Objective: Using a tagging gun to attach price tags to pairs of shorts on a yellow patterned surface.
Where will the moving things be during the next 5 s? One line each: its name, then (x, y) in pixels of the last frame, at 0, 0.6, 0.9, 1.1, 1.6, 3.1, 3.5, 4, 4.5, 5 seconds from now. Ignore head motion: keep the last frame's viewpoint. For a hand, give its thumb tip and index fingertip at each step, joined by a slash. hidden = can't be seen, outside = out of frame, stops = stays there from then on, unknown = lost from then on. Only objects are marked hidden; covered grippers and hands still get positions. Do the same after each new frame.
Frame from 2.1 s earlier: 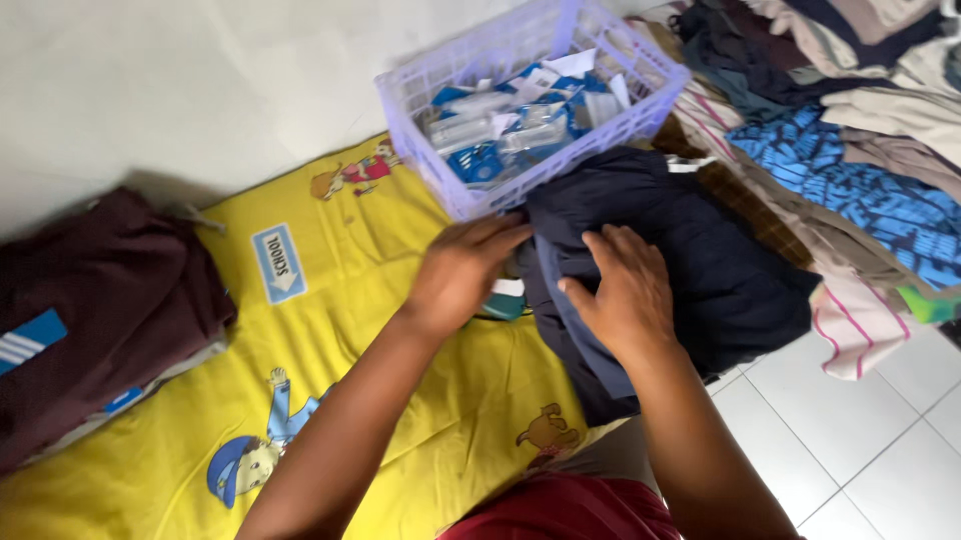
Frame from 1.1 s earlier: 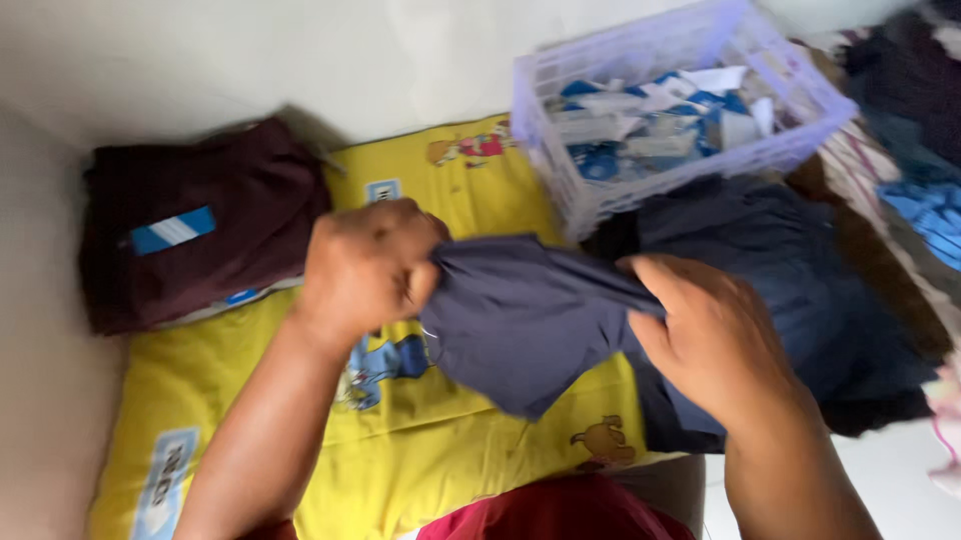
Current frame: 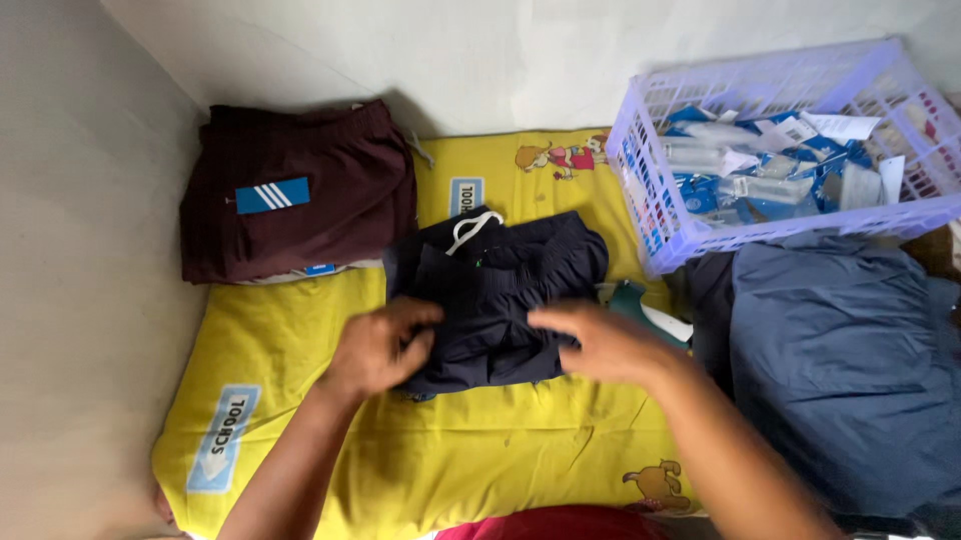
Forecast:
dark navy shorts with white drawstring: (495, 303) (469, 303) (469, 301) (465, 306) (479, 323) (495, 304) (498, 309) (496, 312) (503, 316) (503, 322)
left hand: (430, 333)/(437, 309) (356, 254)/(347, 251) (402, 288)/(370, 292) (405, 288)/(388, 294) (454, 312)/(419, 306) (480, 332)/(482, 323) (487, 340)/(470, 314) (475, 332)/(471, 310) stops
right hand: (570, 344)/(529, 312) (528, 248)/(541, 211) (516, 221)/(548, 189) (492, 264)/(524, 232) (510, 290)/(511, 256) (496, 326)/(498, 316) (498, 332)/(499, 318) (501, 337)/(501, 322) (612, 220)/(606, 221) (691, 210)/(707, 207)

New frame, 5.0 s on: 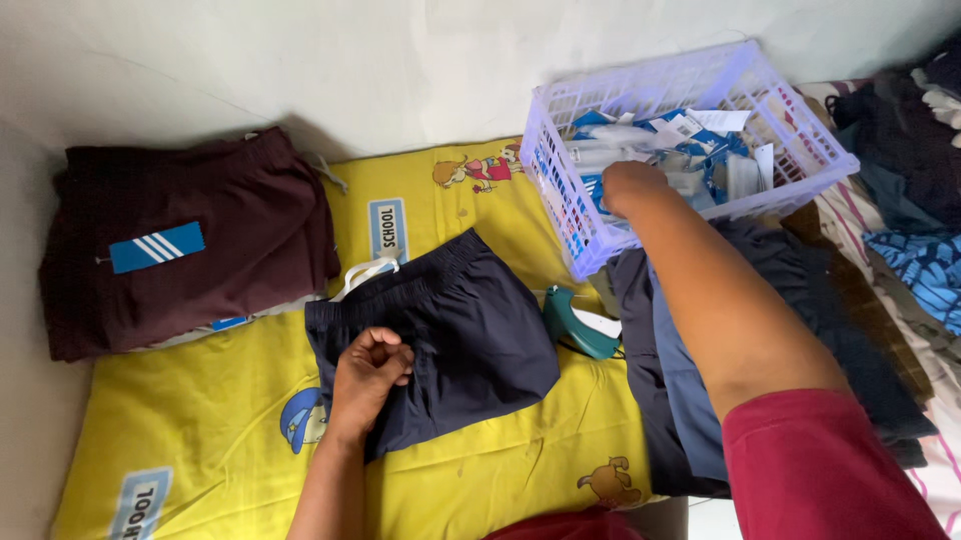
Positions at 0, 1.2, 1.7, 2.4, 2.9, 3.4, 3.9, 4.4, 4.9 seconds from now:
green tagging gun: (580, 324) (580, 324) (580, 324) (580, 324) (580, 324) (566, 310) (511, 336) (456, 373) (452, 374)
blue Adidas tag: hidden (621, 188) (495, 258) (450, 367) (444, 374) (445, 366) (442, 366) (435, 371) (433, 372)
left hand: (411, 356)/(400, 342) (406, 352)/(401, 327) (407, 348)/(396, 317) (409, 352)/(396, 316) (412, 355)/(396, 312) (416, 355)/(394, 310) (412, 356)/(389, 310) (413, 356)/(378, 300) (410, 357)/(377, 298)
right hand: (604, 205)/(618, 201) (651, 155)/(636, 155) (524, 246)/(529, 224) (430, 352)/(423, 314) (422, 358)/(424, 329) (569, 339)/(571, 286) (498, 353)/(494, 324) (455, 380)/(450, 358) (459, 382)/(448, 356)

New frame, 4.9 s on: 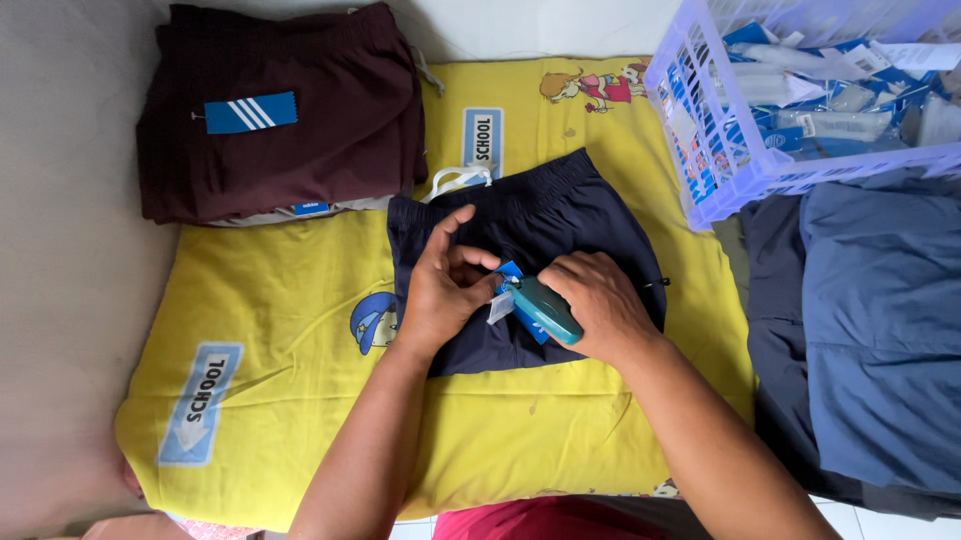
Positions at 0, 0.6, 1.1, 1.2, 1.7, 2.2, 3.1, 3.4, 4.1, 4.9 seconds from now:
dark navy shorts with white drawstring: (522, 258) (523, 254) (526, 253) (525, 253) (527, 258) (525, 264) (500, 271) (433, 304) (295, 341) (285, 329)
slate blue shorts: (886, 330) (886, 330) (886, 330) (886, 330) (886, 330) (886, 330) (886, 330) (886, 330) (886, 330) outside
green tagging gun: (544, 307) (533, 307) (536, 303) (536, 302) (548, 307) (642, 268) (698, 265) stops
blue Adidas tag: (522, 301) (517, 305) (522, 305) (522, 305) (529, 312) (523, 298) (519, 285) (433, 313) (280, 345) (280, 345)
left hand: (500, 282)/(473, 211) (493, 288)/(476, 202) (483, 296)/(475, 204) (483, 296)/(477, 206) (506, 295)/(480, 206) (499, 285)/(471, 202) (430, 258)/(412, 241) (333, 273)/(316, 248) (282, 293)/(243, 252) (569, 263)/(581, 254)
right hand: (547, 319)/(540, 287) (549, 307)/(537, 283) (539, 303)/(546, 285) (538, 305)/(544, 285) (564, 308)/(551, 286) (636, 290)/(649, 250) (562, 218)/(605, 167) (496, 247)/(522, 209) (327, 333)/(335, 264) (808, 290)/(870, 242)

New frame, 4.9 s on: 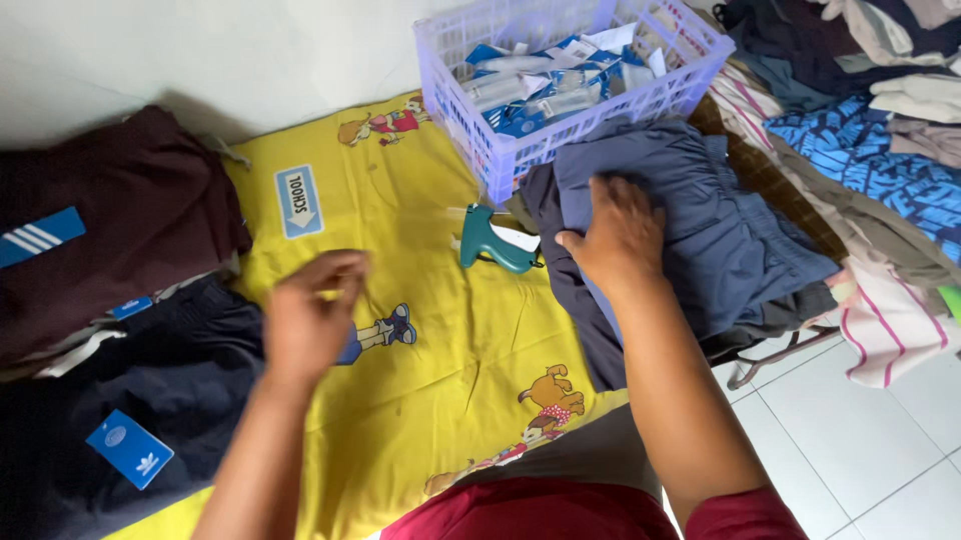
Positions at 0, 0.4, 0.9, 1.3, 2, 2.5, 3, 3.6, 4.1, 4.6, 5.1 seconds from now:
slate blue shorts: (691, 233) (669, 243) (407, 284) (369, 313) (365, 319) (375, 315) (376, 315) (369, 318) stops
left hand: (363, 273)/(368, 262) (519, 227)/(548, 223) (430, 269)/(446, 265) (291, 299)/(275, 278) (382, 362)/(355, 323) (383, 315)/(379, 320) (396, 305)/(385, 307) (412, 310)/(379, 300) (375, 305)/(370, 293) (376, 308)/(355, 289) (374, 308)/(364, 284)
right hand: (566, 232)/(592, 183) (595, 221)/(585, 192) (401, 359)/(365, 356) (378, 365)/(359, 349) (425, 314)/(413, 281) (421, 306)/(410, 295) (416, 313)/(409, 293) (409, 282)/(402, 282) (409, 279)/(401, 275) (390, 305)/(383, 297) (389, 297)/(391, 293)

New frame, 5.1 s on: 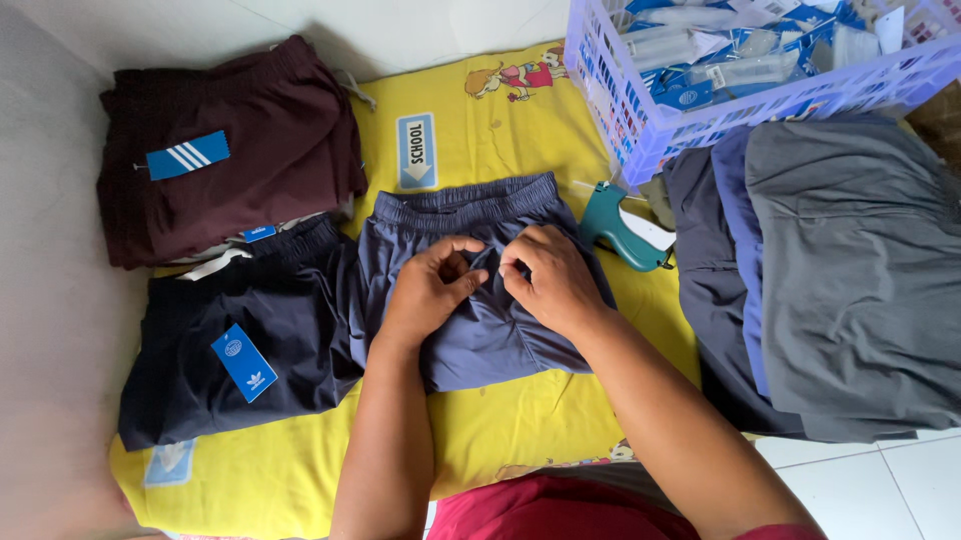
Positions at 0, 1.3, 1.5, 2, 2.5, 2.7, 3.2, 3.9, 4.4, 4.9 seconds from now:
left hand: (484, 276)/(478, 249) (482, 263)/(487, 258) (476, 265)/(483, 256) (477, 258)/(480, 259) (486, 267)/(485, 258) (484, 272)/(483, 260) (478, 271)/(484, 260) (502, 267)/(505, 261) (501, 266)/(496, 264) (503, 269)/(496, 264)
right hand: (502, 269)/(505, 265) (496, 273)/(494, 265) (497, 268)/(499, 264) (503, 264)/(508, 261) (503, 266)/(500, 256) (512, 264)/(510, 246) (512, 263)/(508, 250) (519, 250)/(520, 239) (518, 250)/(519, 241) (516, 260)/(513, 243)

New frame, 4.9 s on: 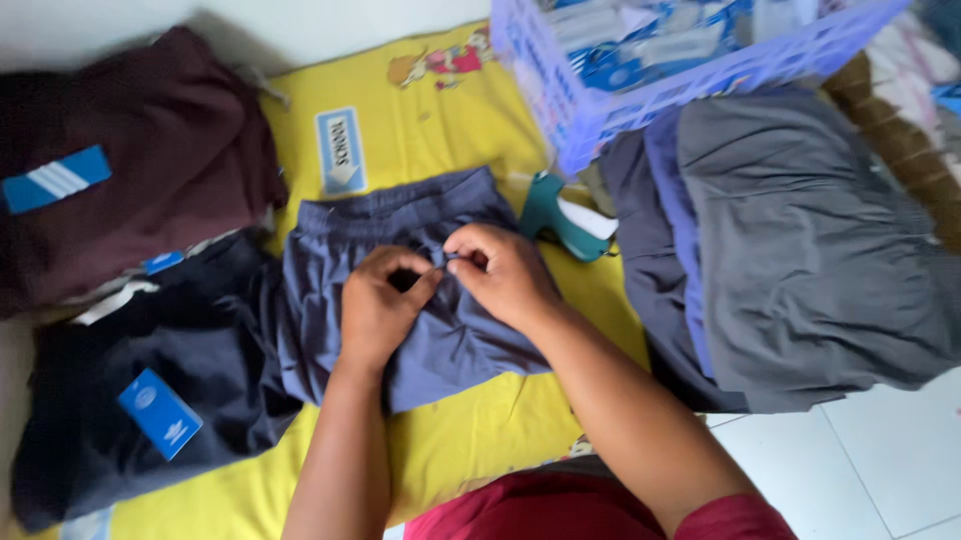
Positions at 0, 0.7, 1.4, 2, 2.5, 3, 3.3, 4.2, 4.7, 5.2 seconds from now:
slate blue shorts: (417, 293) (432, 296) (439, 273) (431, 295) (432, 295) (423, 299) stops
blue Adidas tag: hidden hidden (583, 64) (596, 70) (513, 144) (466, 259) (474, 234) (474, 244) (482, 223) (478, 223)
left hand: (438, 274)/(430, 269) (429, 262)/(431, 263) (427, 257)/(427, 261) (426, 260)/(428, 262) (427, 250)/(429, 249) (430, 255)/(438, 257) (429, 249)/(433, 260) (438, 267)/(434, 263) (435, 264)/(432, 264) (442, 278)/(435, 274)
right hand: (451, 263)/(446, 245) (572, 94)/(564, 89) (633, 79)/(615, 72) (613, 68)/(617, 76) (552, 143)/(537, 123) (452, 268)/(453, 236) (472, 232)/(469, 229) (465, 246)/(469, 237) (472, 222)/(479, 220) (468, 223)/(476, 222)

